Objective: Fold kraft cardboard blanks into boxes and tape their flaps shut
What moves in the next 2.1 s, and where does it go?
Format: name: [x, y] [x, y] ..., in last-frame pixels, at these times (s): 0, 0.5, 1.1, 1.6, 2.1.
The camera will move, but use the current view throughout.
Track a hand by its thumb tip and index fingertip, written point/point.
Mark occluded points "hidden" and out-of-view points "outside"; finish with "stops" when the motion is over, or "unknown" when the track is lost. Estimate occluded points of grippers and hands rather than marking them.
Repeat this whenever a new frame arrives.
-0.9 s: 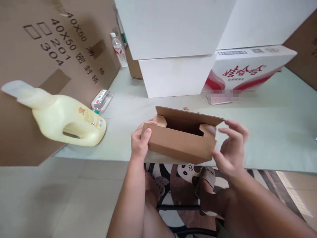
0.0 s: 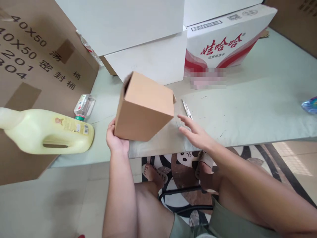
small kraft cardboard box: [145, 108] [145, 105] [159, 108] [156, 111] [151, 123]
left hand: [114, 124]/[118, 120] [121, 124]/[138, 115] [155, 122]/[164, 129] [139, 125]/[135, 114] [144, 126]/[145, 113]
right hand: [177, 128]/[174, 116] [177, 137]/[172, 114] [176, 142]/[168, 127] [166, 137]/[159, 124] [185, 125]/[177, 121]

